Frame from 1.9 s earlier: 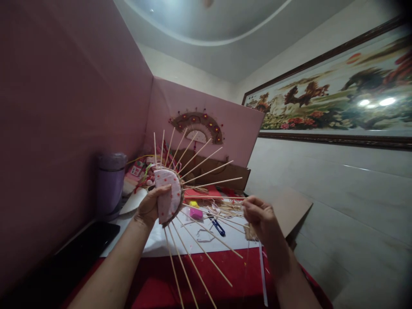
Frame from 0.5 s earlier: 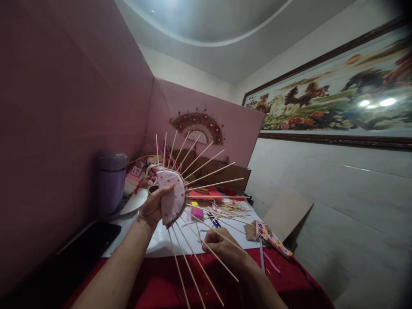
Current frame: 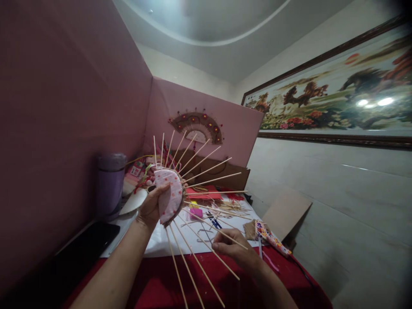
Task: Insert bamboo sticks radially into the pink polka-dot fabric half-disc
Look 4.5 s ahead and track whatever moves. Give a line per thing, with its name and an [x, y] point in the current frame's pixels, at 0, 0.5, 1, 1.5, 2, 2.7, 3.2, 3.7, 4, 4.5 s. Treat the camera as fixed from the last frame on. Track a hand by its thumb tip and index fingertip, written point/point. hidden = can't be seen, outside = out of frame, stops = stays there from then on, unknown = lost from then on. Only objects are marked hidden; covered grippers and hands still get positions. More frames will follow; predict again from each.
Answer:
pink polka-dot half-disc with bamboo sticks: [169, 196] [171, 195] [174, 196] [175, 196] [172, 195] [177, 192] [177, 189] [175, 188] stops
thin twine string: [212, 244] [206, 243] [244, 211] [246, 226] [198, 245] [194, 236] [197, 235] [225, 227] [237, 229] [224, 243]
left hand: [170, 186]/[178, 180] [172, 185]/[178, 181] [176, 187]/[181, 183] [176, 187]/[181, 183] [173, 185]/[176, 180] [180, 190]/[185, 182] [180, 185]/[188, 182] [179, 184]/[183, 182] stops
right hand: [214, 245]/[218, 250] [206, 244]/[210, 249] [243, 211]/[247, 220] [248, 226]/[250, 233] [199, 245]/[203, 251] [193, 235]/[197, 243] [196, 234]/[200, 240] [225, 226]/[228, 234] [238, 227]/[241, 235] [229, 247]/[225, 248]

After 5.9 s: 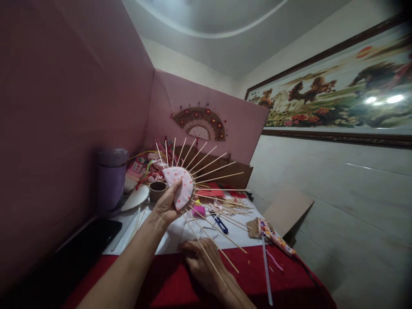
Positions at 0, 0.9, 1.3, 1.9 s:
pink polka-dot half-disc with bamboo sticks: [180, 186] [170, 182] stops
thin twine string: [182, 244] [234, 246] [234, 241] [221, 260]
left hand: [183, 181]/[189, 184] [176, 178]/[179, 178] stops
right hand: [189, 253]/[181, 257] [235, 248]/[236, 257] [235, 244]/[237, 255] [226, 269]/[219, 267]

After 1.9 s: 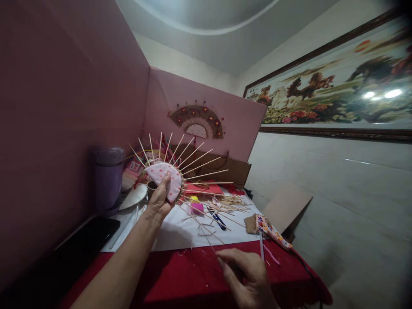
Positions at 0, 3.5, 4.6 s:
pink polka-dot half-disc with bamboo sticks: [166, 179] [191, 193] [207, 182]
thin twine string: [217, 255] hidden [183, 237]
right hand: [222, 264]/[215, 262] [198, 190]/[197, 196] [208, 184]/[205, 184]

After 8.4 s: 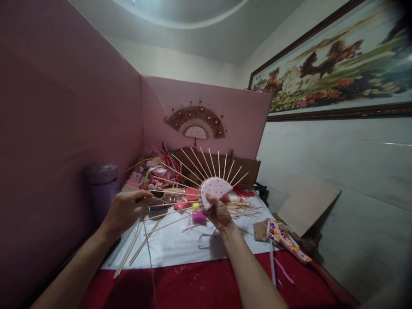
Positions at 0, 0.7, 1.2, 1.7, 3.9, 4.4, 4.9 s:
pink polka-dot half-disc with bamboo sticks: [214, 191] [216, 191] [211, 192] [212, 191] [178, 224] [181, 223] [182, 224]
thin twine string: [147, 240] [147, 241] [166, 271] hidden hidden hidden hidden
left hand: [154, 199]/[154, 198] [157, 206]/[156, 206] [185, 209]/[185, 212] unknown
right hand: [207, 194]/[206, 197] [212, 193]/[213, 198] [205, 195]/[202, 198] [206, 194]/[205, 193] [193, 208]/[189, 204] [195, 203]/[192, 204] [196, 200]/[196, 201]

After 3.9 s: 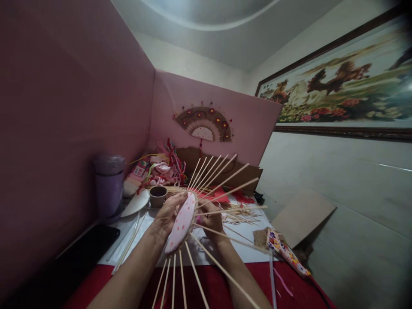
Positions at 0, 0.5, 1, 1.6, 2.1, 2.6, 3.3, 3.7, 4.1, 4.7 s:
pink polka-dot half-disc with bamboo sticks: [182, 223] [186, 223] [187, 224] [186, 230] [183, 232] [180, 225] [186, 228] [190, 239] [192, 240] [189, 235]
thin twine string: hidden hidden hidden [208, 203] [216, 204] [254, 196] [263, 186] [259, 184] [254, 189] [260, 201]
left hand: [189, 194]/[189, 195] [193, 203]/[191, 193] [195, 204]/[192, 193] [195, 207]/[194, 199] [191, 208]/[190, 202] [184, 201]/[184, 195] [192, 203]/[191, 199] [200, 212]/[200, 209] [200, 214]/[201, 210] [196, 208]/[195, 205]
right hand: [197, 209]/[194, 204] [200, 204]/[197, 204] [202, 201]/[201, 201] [212, 194]/[211, 199] [215, 202]/[218, 207] [250, 180]/[255, 185] [249, 155]/[255, 161] [244, 146]/[250, 152] [246, 154]/[250, 160] [244, 184]/[251, 188]

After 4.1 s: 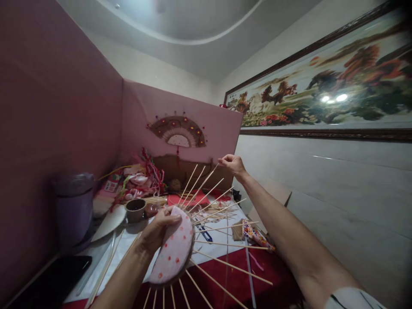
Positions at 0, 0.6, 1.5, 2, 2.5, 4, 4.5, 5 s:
thin twine string: [227, 189] [233, 198] [237, 181] [233, 202] [203, 214] [218, 211] [244, 205] [246, 201]
left hand: [181, 220]/[181, 216] [176, 215]/[175, 212] stops
right hand: [217, 159]/[221, 164] [219, 186]/[225, 188] [236, 169]/[241, 176] [225, 193]/[229, 198] [209, 211]/[200, 214] [217, 216]/[221, 218] [228, 189]/[231, 193] [232, 184]/[236, 187]

